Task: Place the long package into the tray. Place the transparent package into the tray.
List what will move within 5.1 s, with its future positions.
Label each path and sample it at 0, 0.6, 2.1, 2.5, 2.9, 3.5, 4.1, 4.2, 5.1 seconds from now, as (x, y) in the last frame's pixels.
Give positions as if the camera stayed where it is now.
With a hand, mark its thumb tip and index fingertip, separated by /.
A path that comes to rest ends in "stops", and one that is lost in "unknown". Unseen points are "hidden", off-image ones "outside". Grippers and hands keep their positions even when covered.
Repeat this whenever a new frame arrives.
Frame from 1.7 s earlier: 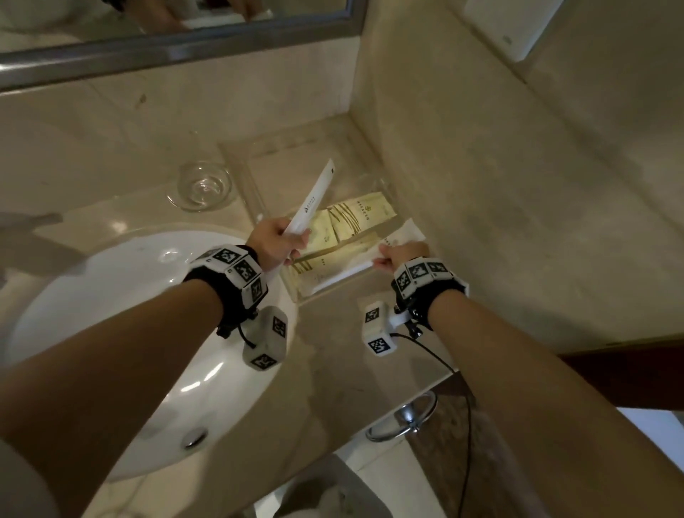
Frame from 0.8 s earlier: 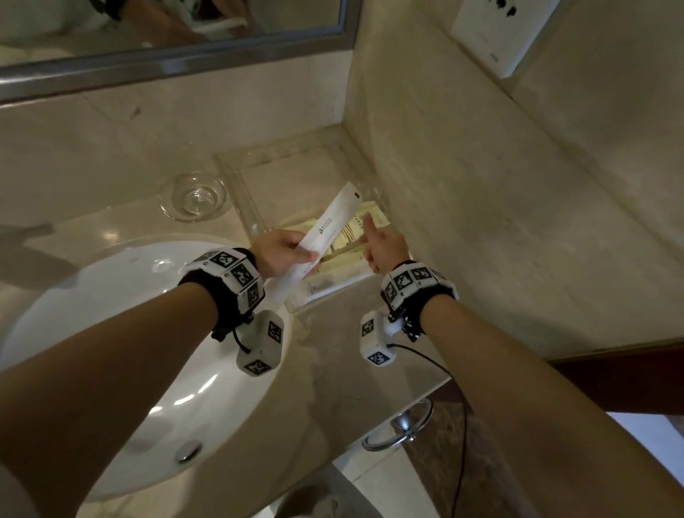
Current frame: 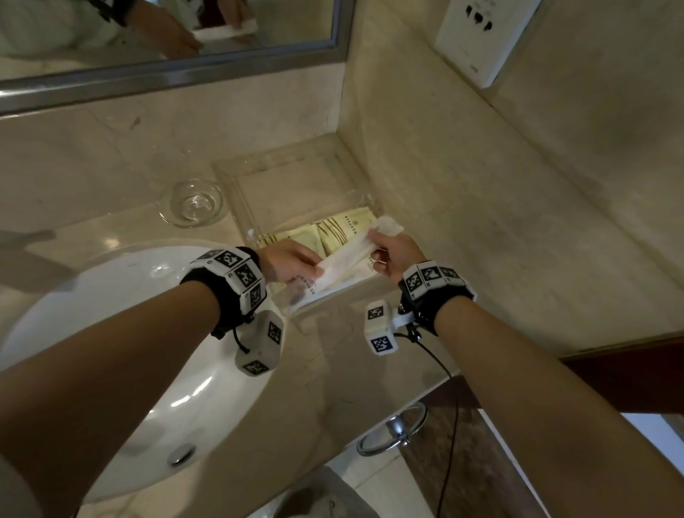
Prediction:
long white package: (344, 261) (337, 231) (338, 275) (307, 289) stops
left hand: (324, 270)/(325, 265) (327, 254)/(326, 232) (298, 287)/(296, 281) (279, 266)/(278, 265) (133, 267)/(130, 272) outside outside outside outside
right hand: (368, 233)/(372, 238) (351, 234)/(344, 249) (382, 257)/(382, 249) (362, 236)/(366, 234) (154, 242)/(162, 253) outside outside outside outside

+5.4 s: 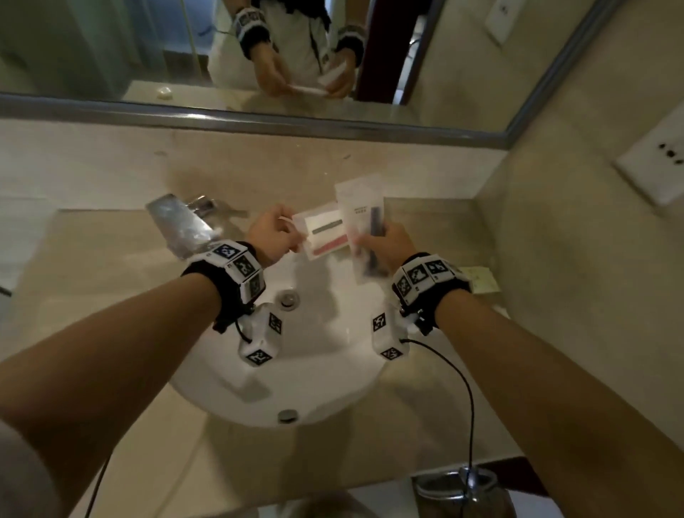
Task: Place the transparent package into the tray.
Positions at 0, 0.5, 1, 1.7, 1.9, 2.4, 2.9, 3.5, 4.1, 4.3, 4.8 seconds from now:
transparent package with red and grey strips: (325, 232) (433, 289) (417, 306) stops
transparent package with dark razor: (366, 224) (468, 291) (454, 300) (467, 303) (465, 294) (475, 291) (468, 299) (458, 307) stops
stack of yellow sachets: (436, 276) (436, 276) (436, 276) (436, 276) (436, 276) (436, 276) (436, 276) (436, 273) (423, 270) stops
left hand: (299, 237)/(297, 224) (416, 285)/(418, 274) (402, 291)/(403, 289) (456, 276)/(454, 271) (449, 267)/(447, 265) (442, 279)/(445, 276) (414, 283)/(419, 285) (402, 267)/(405, 274) (393, 269)/(395, 283) (393, 268)/(396, 280) (398, 270)/(397, 279)
right hand: (355, 243)/(356, 238) (462, 302)/(460, 300) (445, 305)/(445, 307) (455, 304)/(460, 310) (462, 313)/(463, 314) (502, 294)/(503, 293) (494, 293)/(495, 297) (456, 274)/(447, 270) (440, 278)/(434, 282) stops

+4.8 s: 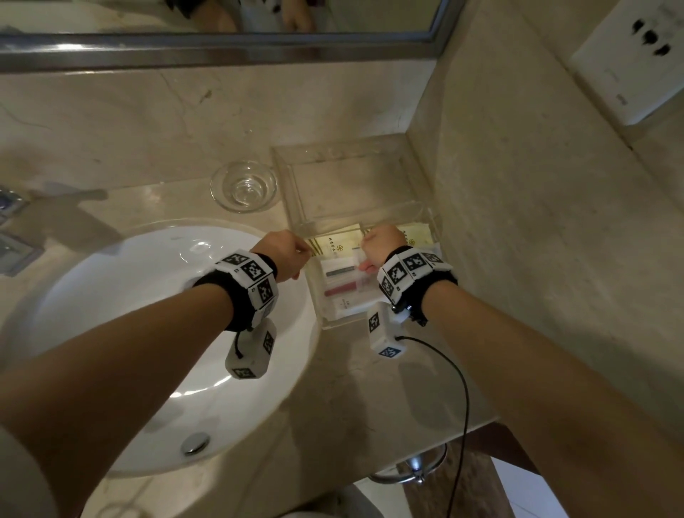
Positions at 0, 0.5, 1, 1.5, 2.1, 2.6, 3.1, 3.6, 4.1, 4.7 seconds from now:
stack of yellow sachets: (336, 241) (336, 240) (336, 245) (335, 240) (331, 238) (344, 235) (332, 227) stops
stack of yellow sachets: (411, 234) (411, 234) (411, 234) (411, 234) (411, 234) (392, 239) (394, 237) stops
left hand: (307, 247)/(311, 256) (313, 251)/(310, 262) (318, 255)/(315, 261) (312, 251)/(311, 259) (318, 264)/(309, 278) (347, 245)/(349, 248) (370, 254)/(370, 264) (375, 259)/(371, 273) (373, 254)/(372, 267) (370, 253)/(372, 264)
right hand: (363, 246)/(361, 249) (359, 241)/(357, 243) (369, 247)/(367, 253) (360, 258)/(357, 261) (354, 255)/(353, 253) (407, 235)/(400, 248) (398, 244)/(394, 251) (405, 246)/(400, 251) (408, 240)/(402, 235) (399, 251)/(388, 225)

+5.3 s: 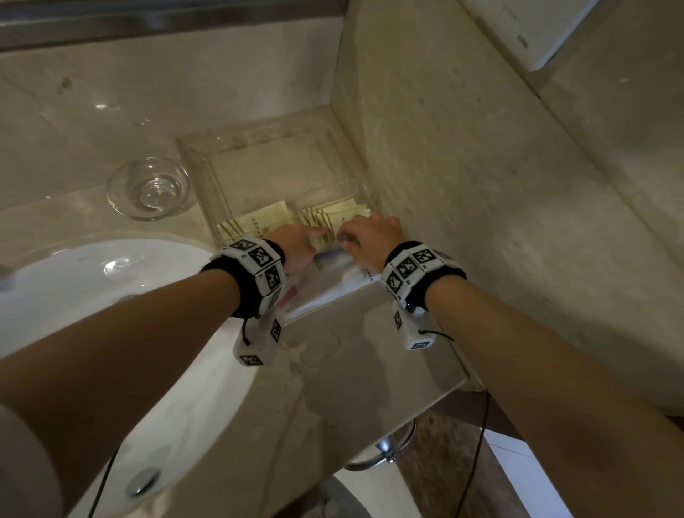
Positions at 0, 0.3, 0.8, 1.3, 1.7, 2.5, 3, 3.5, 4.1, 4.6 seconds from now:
stack of yellow sachets: (256, 223) (256, 223) (256, 223) (270, 220) (262, 230) (254, 250) stops
left hand: (310, 246)/(329, 226) (306, 245)/(326, 225) (304, 231)/(307, 221) (281, 223)/(284, 229) (249, 237)/(262, 237) (235, 251)/(246, 251) (264, 271)/(257, 265) (250, 251)/(255, 252) (311, 248)/(317, 238) (306, 239)/(316, 236)
right hand: (344, 237)/(338, 238) (333, 241)/(344, 252) (340, 232)/(338, 211) (325, 226)/(323, 217) (295, 242)/(281, 222) (313, 248)/(309, 251) (324, 248)/(322, 243) (339, 261)/(335, 247) (352, 241)/(338, 215) (353, 242)/(342, 209)

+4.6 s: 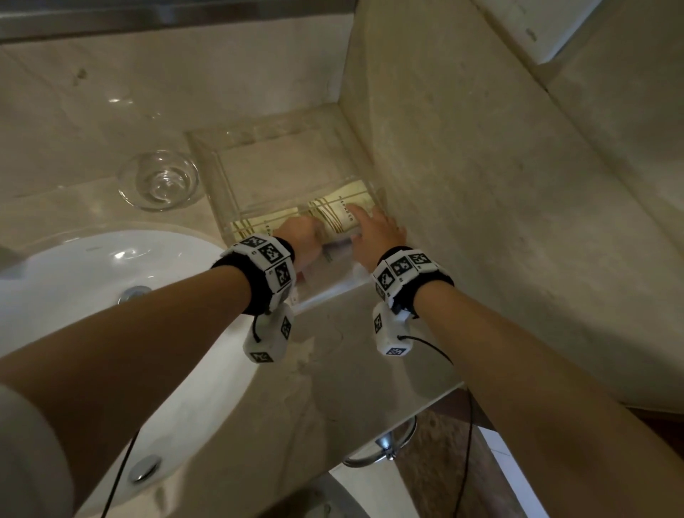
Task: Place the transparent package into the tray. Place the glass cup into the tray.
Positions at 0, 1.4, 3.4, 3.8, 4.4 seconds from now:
stack of yellow sachets: (342, 207) (310, 134) stops
clear acrylic tray: (318, 249) (319, 253) (312, 240) (304, 217) (286, 173)
left hand: (311, 233)/(322, 230) (299, 291)/(298, 284) (269, 300)/(274, 296) (258, 273)/(274, 259) (234, 230)/(238, 205)
right hand: (358, 237)/(347, 205) (364, 268)/(370, 276) (335, 284)/(314, 296) (346, 256)/(345, 255) (328, 212)/(323, 209)

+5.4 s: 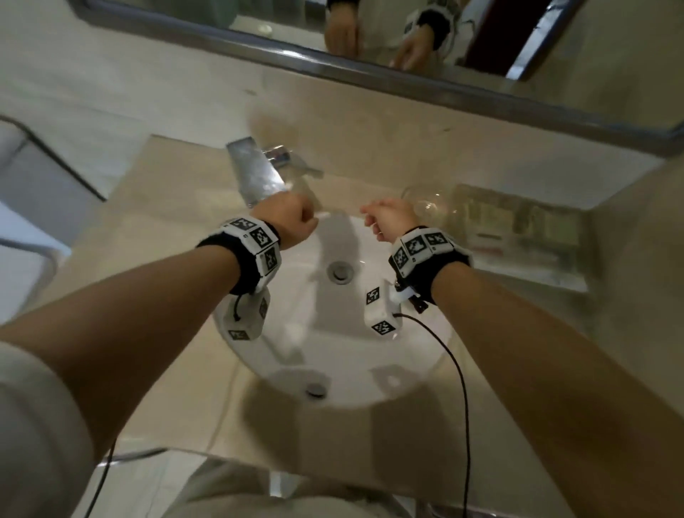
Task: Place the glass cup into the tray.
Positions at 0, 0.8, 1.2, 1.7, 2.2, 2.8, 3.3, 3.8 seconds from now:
small round white soap: hidden (87, 365) (121, 321) (366, 261) (394, 234) (422, 208) (438, 214) (516, 231)
shallow glass cup: (426, 206) (426, 206) (426, 206) (426, 206) (426, 206) (423, 206) (441, 214) (519, 228)
left hand: (315, 215)/(305, 220) (99, 357)/(61, 338) (132, 328)/(119, 315) (371, 275)/(371, 257) (434, 220)/(433, 200) (426, 219)/(405, 211) (425, 212)/(426, 205) (471, 207)/(465, 218)
right hand: (362, 210)/(362, 215) (173, 277)/(168, 285) (202, 265)/(195, 272) (408, 248)/(405, 253) (502, 251)/(495, 256) (485, 244)/(476, 247) (477, 222)/(467, 237) (526, 245)/(524, 252)

